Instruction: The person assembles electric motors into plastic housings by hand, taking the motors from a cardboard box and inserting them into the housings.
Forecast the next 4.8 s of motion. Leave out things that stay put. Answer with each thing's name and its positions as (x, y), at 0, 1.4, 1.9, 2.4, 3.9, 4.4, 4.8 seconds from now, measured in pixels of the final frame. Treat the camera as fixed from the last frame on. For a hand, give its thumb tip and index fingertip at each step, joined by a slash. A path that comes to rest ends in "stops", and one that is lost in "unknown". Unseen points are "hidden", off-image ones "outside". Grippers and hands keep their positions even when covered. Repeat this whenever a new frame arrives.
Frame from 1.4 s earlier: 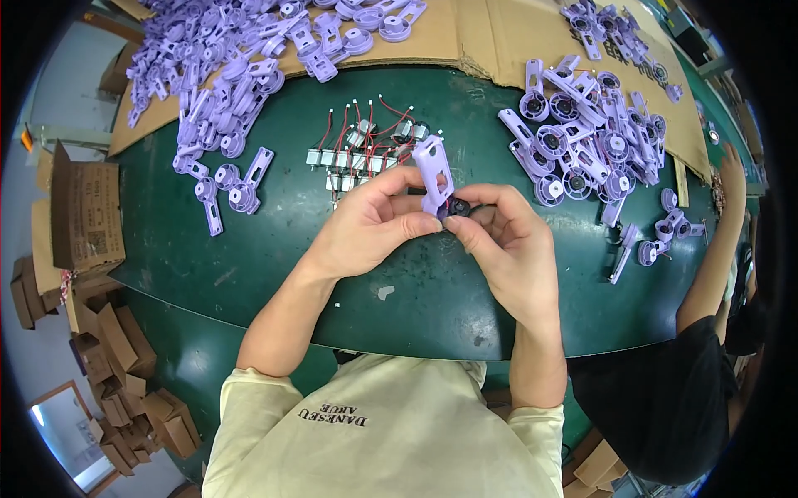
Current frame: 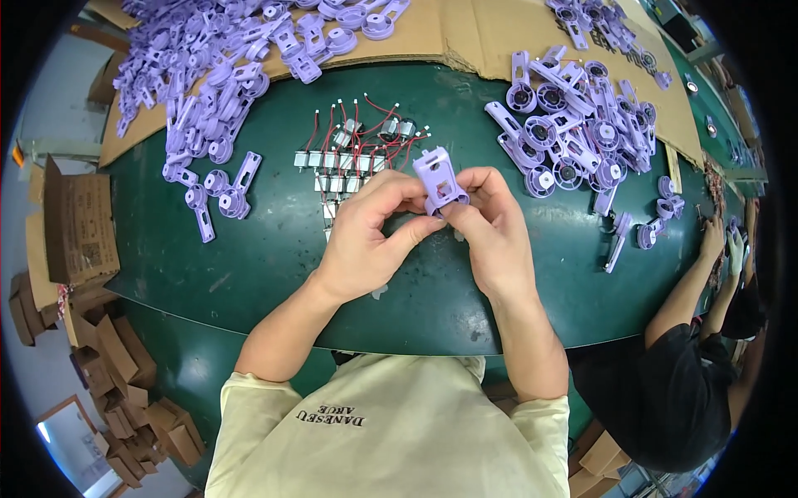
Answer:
purple plastic housing: (439, 181) (414, 182) hidden hidden hidden hidden hidden
small motor with wires: (449, 209) (424, 212) hidden hidden hidden hidden hidden
purple plastic housing: (241, 186) (241, 186) (246, 180) (325, 119) (394, 172) stops
small motor with wires: hidden hidden hidden (430, 203) (471, 229) (473, 235) hidden
left hand: (429, 223)/(433, 194) (433, 226)/(404, 201) (252, 203)/(235, 186) (337, 142)/(347, 114) (402, 195)/(396, 145) (411, 200)/(401, 157) (406, 199)/(406, 171)
right hand: (445, 200)/(451, 183) (424, 213)/(425, 188) (418, 208)/(415, 185) (427, 206)/(423, 184) (435, 200)/(452, 205) (433, 210)/(443, 207) (432, 202)/(434, 184)

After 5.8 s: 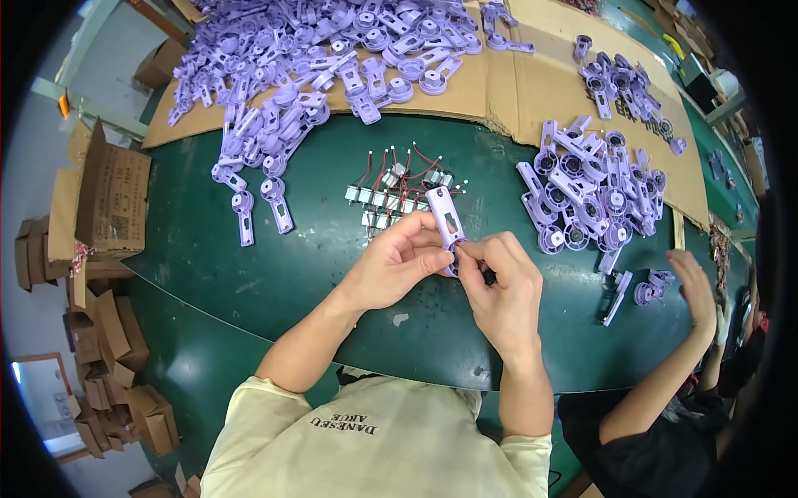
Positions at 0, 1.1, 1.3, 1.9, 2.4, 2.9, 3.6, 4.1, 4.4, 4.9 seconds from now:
purple plastic housing: (448, 227) (446, 225) (443, 225) (443, 222) (445, 221) (445, 222) (441, 227) (422, 218) (430, 218) (437, 220)
small motor with wires: hidden (489, 273) (484, 276) (486, 279) (485, 279) (487, 279) (488, 267) (482, 268) (505, 277) hidden
left hand: (446, 253)/(453, 233) (447, 257)/(452, 232) (444, 258)/(450, 230) (442, 249)/(446, 227) (441, 253)/(446, 223) (444, 257)/(451, 227) (445, 260)/(447, 233) (429, 236)/(426, 203) (425, 233)/(431, 205) (430, 230)/(441, 208)
right hand: (462, 259)/(467, 254) (462, 251)/(469, 249) (461, 251)/(469, 249) (460, 252)/(466, 251) (462, 251)/(470, 252) (462, 249)/(470, 246) (454, 249)/(470, 252) (473, 271)/(480, 248) (477, 258)/(478, 246) (482, 253)/(487, 239)

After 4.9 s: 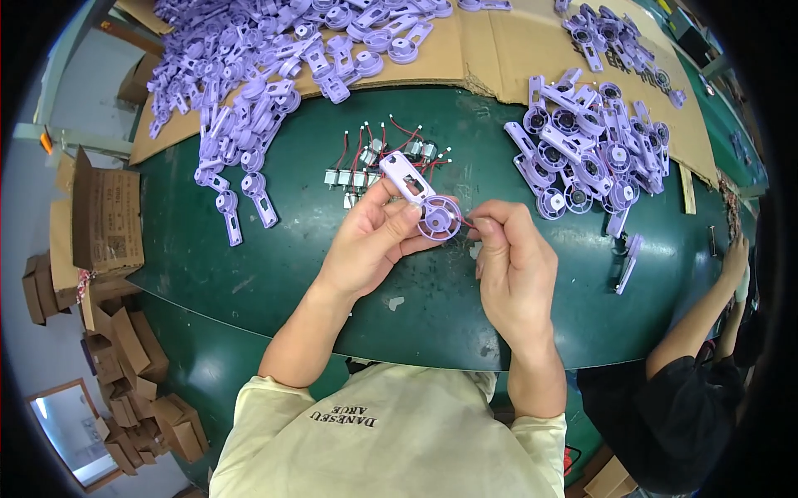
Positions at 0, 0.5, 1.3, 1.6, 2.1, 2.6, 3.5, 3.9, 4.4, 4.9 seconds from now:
purple plastic housing: (420, 194) (421, 196) (423, 198) (421, 197) (420, 199) (419, 201) (398, 185) (431, 199) (431, 193) (418, 198)
small motor with wires: hidden hidden (479, 257) (486, 254) (479, 249) (480, 252) (476, 231) (456, 223) (449, 223) (427, 230)
left hand: (413, 205)/(425, 180) (423, 211)/(423, 185) (427, 226)/(426, 194) (430, 228)/(430, 201) (427, 227)/(427, 201) (431, 237)/(425, 202) (408, 205)/(401, 183) (435, 234)/(437, 199) (431, 224)/(435, 208) (430, 228)/(439, 202)
right hand: (473, 225)/(478, 209) (483, 219)/(476, 206) (450, 235)/(455, 229) (452, 228)/(457, 222) (451, 228)/(459, 220) (446, 229)/(456, 223) (461, 240)/(473, 215) (451, 239)/(462, 213) (450, 235)/(458, 214) (442, 234)/(448, 208)

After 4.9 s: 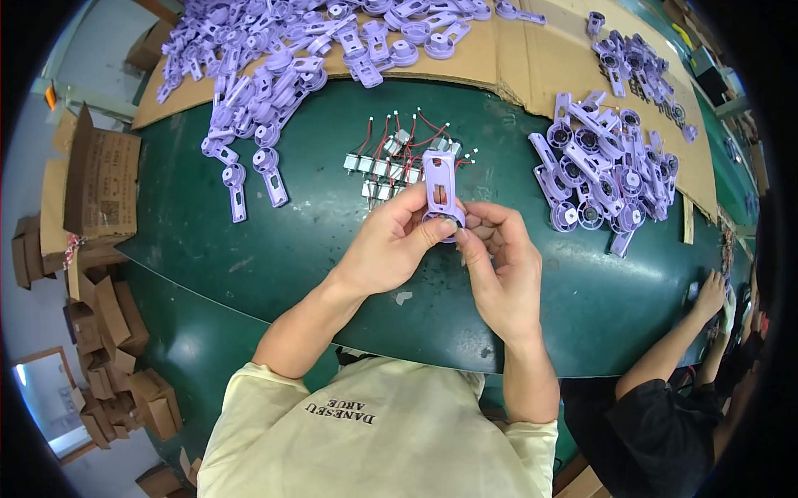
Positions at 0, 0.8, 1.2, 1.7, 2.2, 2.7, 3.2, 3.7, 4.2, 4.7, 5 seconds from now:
purple plastic housing: (441, 194) (476, 197) (489, 200) hidden hidden hidden hidden hidden hidden hidden hidden
small motor with wires: (446, 228) (470, 233) hidden hidden hidden hidden hidden hidden hidden hidden hidden
purple plastic housing: (236, 193) (236, 193) (236, 193) (265, 191) (299, 189) (389, 143) (454, 175) (453, 175) (464, 180) (471, 188) (441, 169)
small motor with wires: hidden hidden hidden (432, 200) (472, 201) (488, 220) (508, 243) (510, 246) (508, 247) (504, 237) (505, 231)
purple plastic housing: (269, 177) (269, 177) (269, 177) (297, 182) (291, 183) stops
left hand: (451, 226)/(461, 202) (458, 244)/(463, 210) (464, 242)/(474, 208) (295, 153)/(260, 136) (303, 160)/(298, 152) (399, 171)/(393, 118) (431, 200)/(448, 168) (435, 203)/(450, 171) (460, 229)/(461, 181) (468, 239)/(471, 194) (445, 211)/(438, 171)
right hand: (461, 234)/(469, 208) (472, 227)/(475, 211) (481, 226)/(482, 211) (440, 222)/(438, 194) (479, 207)/(483, 189) (498, 200)/(492, 198) (475, 217)/(485, 213) (481, 217)/(492, 217) (475, 218)/(486, 208) (477, 216)/(488, 214) (480, 227)/(488, 209)

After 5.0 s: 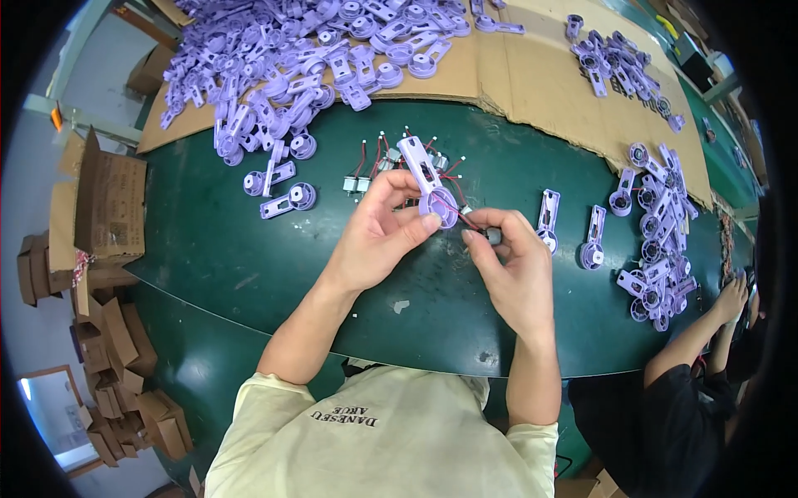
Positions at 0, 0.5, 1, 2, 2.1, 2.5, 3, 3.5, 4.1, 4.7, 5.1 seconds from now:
purple plastic housing: (428, 182) (418, 176) (461, 212) (423, 206) (430, 203) (448, 219) (477, 237) (469, 220) (453, 130) (540, 177) (540, 177)
small motor with wires: (493, 235) (480, 230) (473, 232) (434, 232) (439, 228) hidden hidden hidden hidden hidden hidden
left hand: (433, 220)/(426, 184) (429, 219)/(419, 175) (452, 255)/(455, 211) (445, 241)/(453, 214) (449, 238)/(458, 211) (441, 250)/(450, 223) (415, 228)/(425, 192) (430, 230)/(443, 193) (435, 154)/(446, 137) (318, 144)/(320, 133) (276, 137)/(274, 128)
right hand: (469, 233)/(475, 216) (472, 240)/(478, 220) (473, 247)/(480, 227) (457, 239)/(468, 216) (461, 236)/(468, 214) (455, 248)/(466, 225) (484, 292)/(510, 277) (469, 271)/(486, 256) (450, 278)/(467, 270) (477, 296)/(482, 298) (499, 281)/(504, 281)

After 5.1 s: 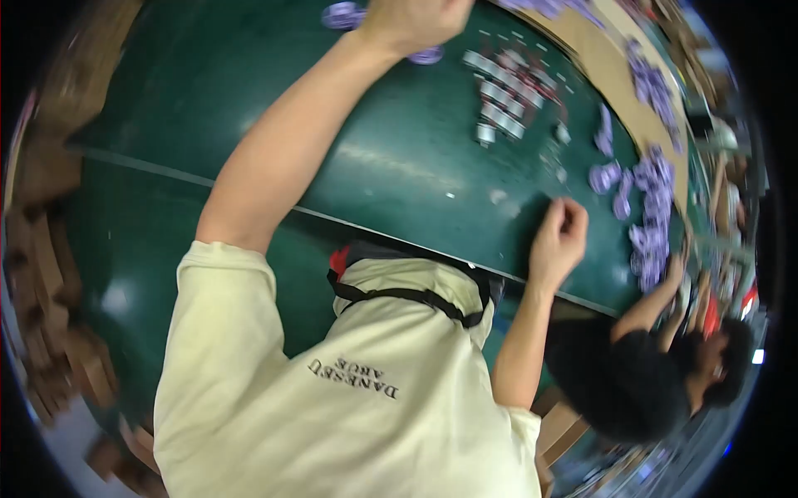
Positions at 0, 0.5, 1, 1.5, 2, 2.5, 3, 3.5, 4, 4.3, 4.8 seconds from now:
left hand: outside outside (310, 3)/outside (286, 19)/(296, 2) (341, 23)/(355, 8) outside outside outside/(385, 5) outside/(384, 2) stops
right hand: (559, 202)/(558, 204) (556, 213)/(559, 210) (542, 242)/(548, 233) (526, 238)/(538, 232) (533, 228)/(540, 226) (435, 277)/(446, 277) (460, 274)/(477, 277) (497, 76)/(535, 87) (503, 172)/(538, 189) (509, 195)/(539, 213) (504, 219)/(529, 225)

